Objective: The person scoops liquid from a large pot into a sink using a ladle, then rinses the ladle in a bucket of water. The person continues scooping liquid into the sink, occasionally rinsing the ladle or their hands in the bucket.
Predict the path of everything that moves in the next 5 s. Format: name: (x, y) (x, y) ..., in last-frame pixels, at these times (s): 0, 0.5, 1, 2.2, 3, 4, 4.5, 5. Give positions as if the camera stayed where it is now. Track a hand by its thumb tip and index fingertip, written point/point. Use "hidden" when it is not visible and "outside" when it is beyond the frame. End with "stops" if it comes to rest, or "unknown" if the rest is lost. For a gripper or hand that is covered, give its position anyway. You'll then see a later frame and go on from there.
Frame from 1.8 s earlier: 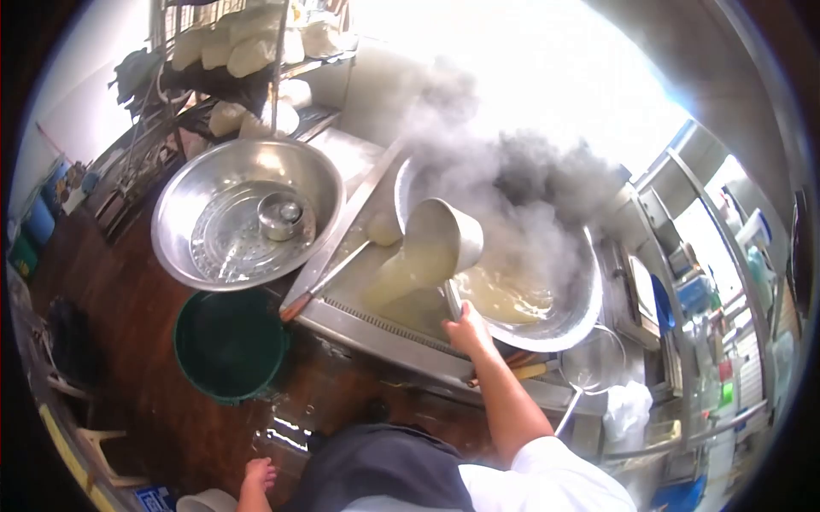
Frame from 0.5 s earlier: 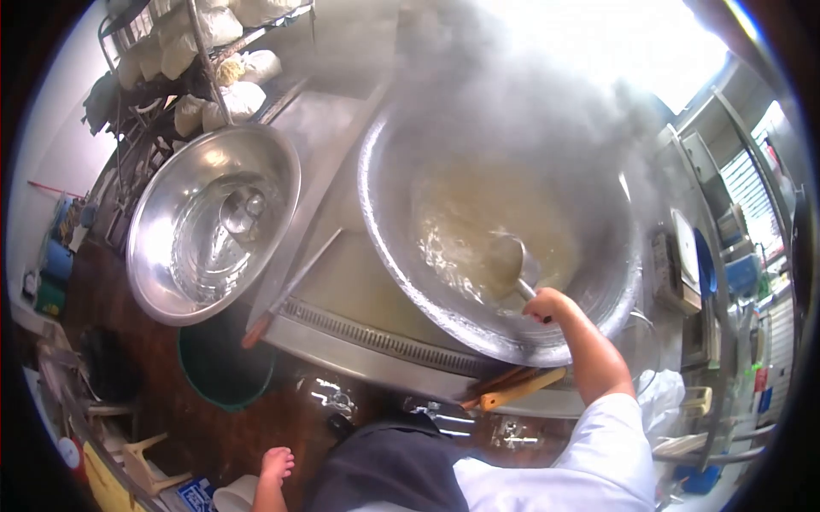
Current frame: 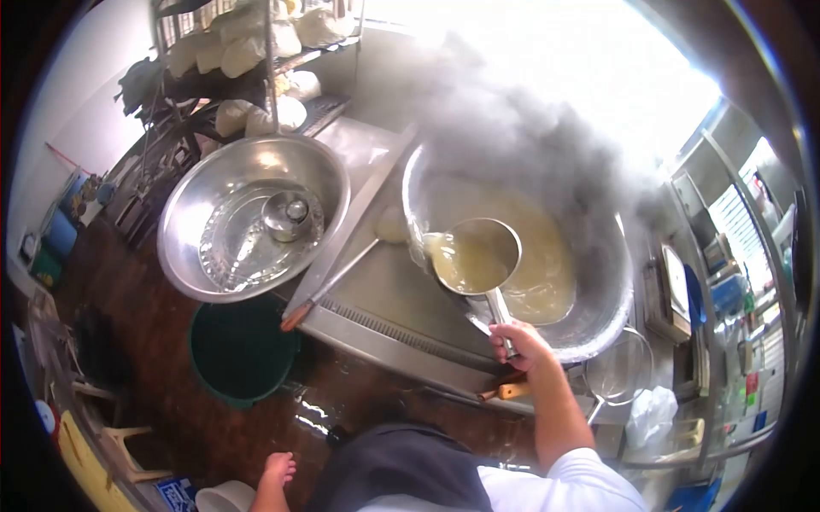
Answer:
large metal dipper ladle: (478, 261) (465, 266) (459, 265) (593, 265) (493, 264) (447, 258) (470, 222) (581, 253)
left hand: (290, 452)/(290, 454) (284, 465)/(285, 466) (284, 450)/(284, 452) (287, 428)/(287, 428) (294, 443)/(295, 444) (275, 467)/(278, 470) (277, 456)/(278, 458) (301, 422)/(302, 422)
right hand: (493, 327)/(497, 326) (450, 335)/(457, 332) (446, 347)/(459, 343) (587, 297)/(591, 294) (515, 320)/(513, 315) (445, 332)/(462, 324) (484, 312)/(497, 295) (576, 295)/(582, 292)

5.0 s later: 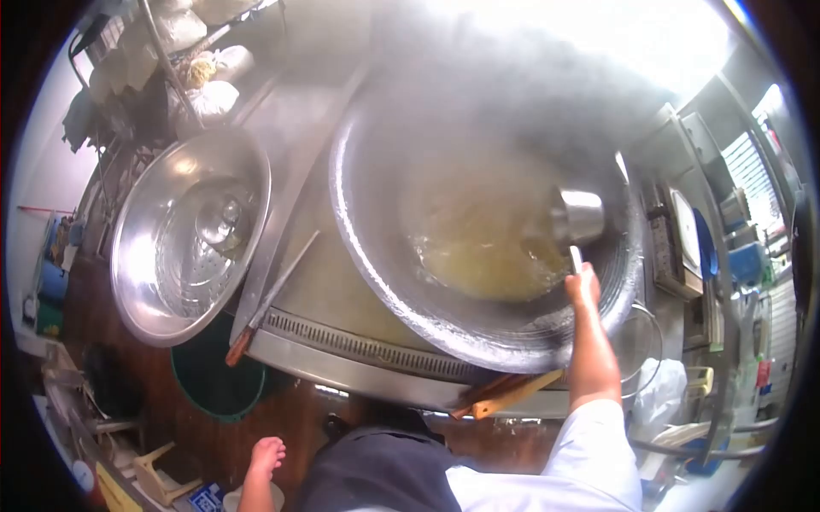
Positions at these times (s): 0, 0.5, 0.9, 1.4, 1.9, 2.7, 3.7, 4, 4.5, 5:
large metal dipper ladle: (578, 219) (493, 242) (435, 249) (389, 259) (381, 242) (593, 220) (414, 247) (394, 250) (381, 249) (307, 252)
left hand: (278, 441)/(280, 439) (287, 456)/(288, 455) (273, 456)/(275, 456) (272, 465)/(273, 463) (266, 460)/(268, 460) (280, 446)/(282, 446) (272, 458)/(274, 458) (269, 462)/(272, 461) (278, 468)/(281, 468) (273, 460)/(275, 460)
right hand: (573, 275)/(581, 268) (502, 286)/(507, 282) (460, 332)/(460, 322) (393, 365)/(409, 355) (386, 366)/(413, 343) (581, 267)/(588, 264) (439, 331)/(442, 324) (408, 351)/(418, 342) (389, 363)/(408, 344) (364, 367)/(371, 336)

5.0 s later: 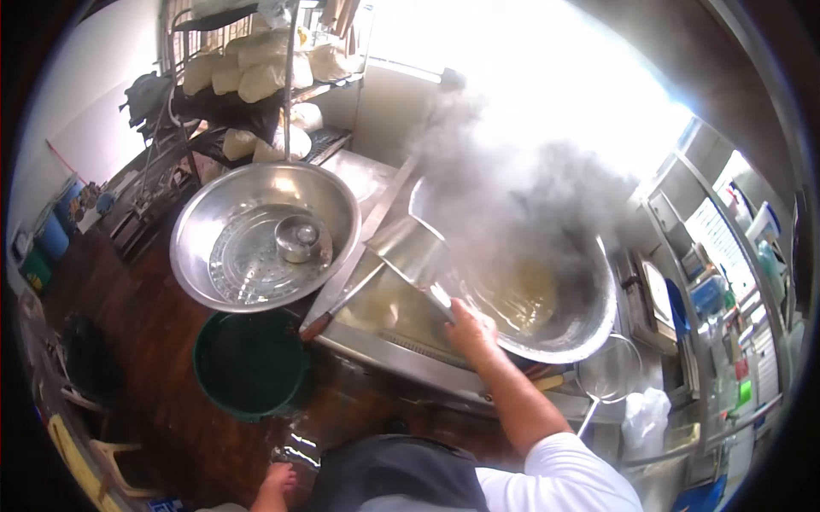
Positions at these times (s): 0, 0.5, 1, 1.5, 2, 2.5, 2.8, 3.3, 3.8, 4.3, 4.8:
large metal dipper ladle: (410, 253) (395, 303) stops
left hand: (291, 463)/(291, 465) (314, 429)/(315, 426) (350, 412)/(343, 409) (335, 432)/(325, 430) (347, 427)/(339, 426) (355, 426)/(344, 426) stops
right hand: (449, 324)/(456, 303) (388, 356)/(392, 361) (341, 416)/(347, 357) (333, 431)/(328, 386) (344, 429)/(337, 384) (352, 426)/(347, 385) stops

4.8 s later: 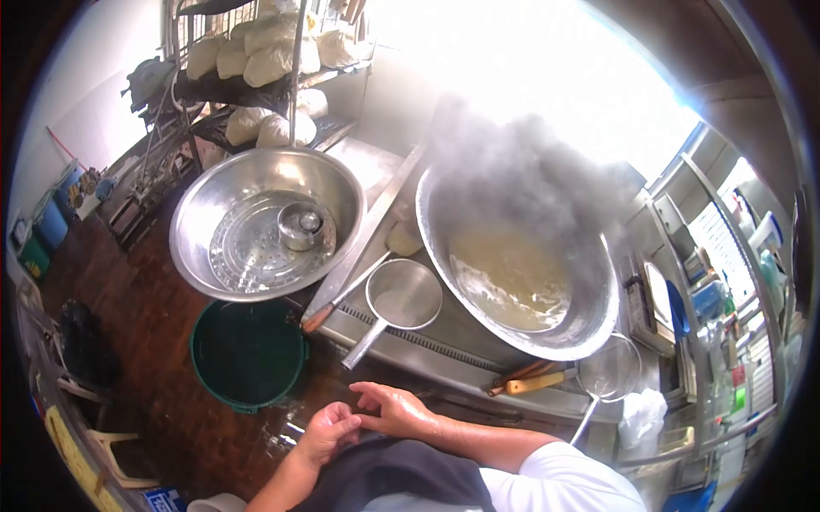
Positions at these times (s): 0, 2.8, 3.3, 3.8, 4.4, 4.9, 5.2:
large metal dipper ladle: (401, 297) (401, 297) (401, 297) (437, 263) (492, 211) (578, 280) (534, 284)

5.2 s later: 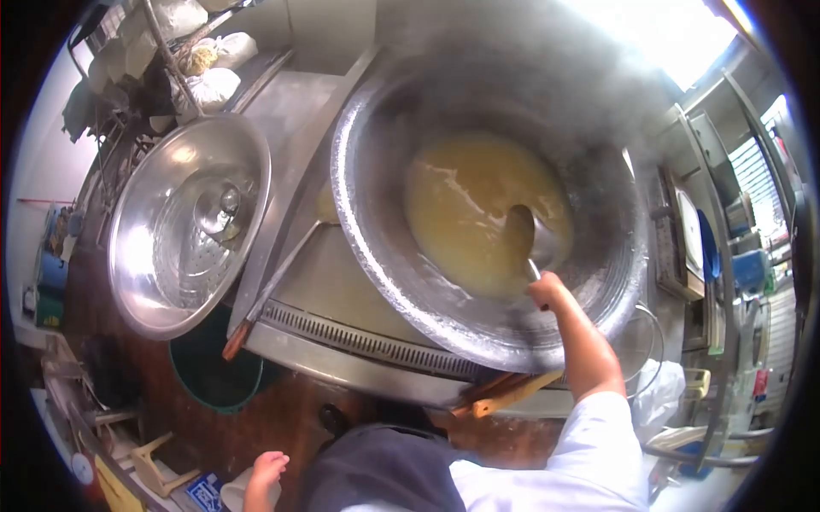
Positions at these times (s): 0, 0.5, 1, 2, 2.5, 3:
large metal dipper ladle: (532, 238) (456, 263) (400, 276) (366, 184) (595, 222) (471, 228)
left hand: (285, 458)/(282, 454) (272, 457)/(272, 456) (263, 456)/(264, 456) (261, 456)/(261, 456) (269, 444)/(268, 443) (279, 444)/(278, 442)
right hand: (532, 289)/(535, 289) (483, 340)/(486, 335) (413, 374)/(428, 363) (420, 307)/(433, 276) (583, 265)/(589, 260) (492, 282)/(499, 279)

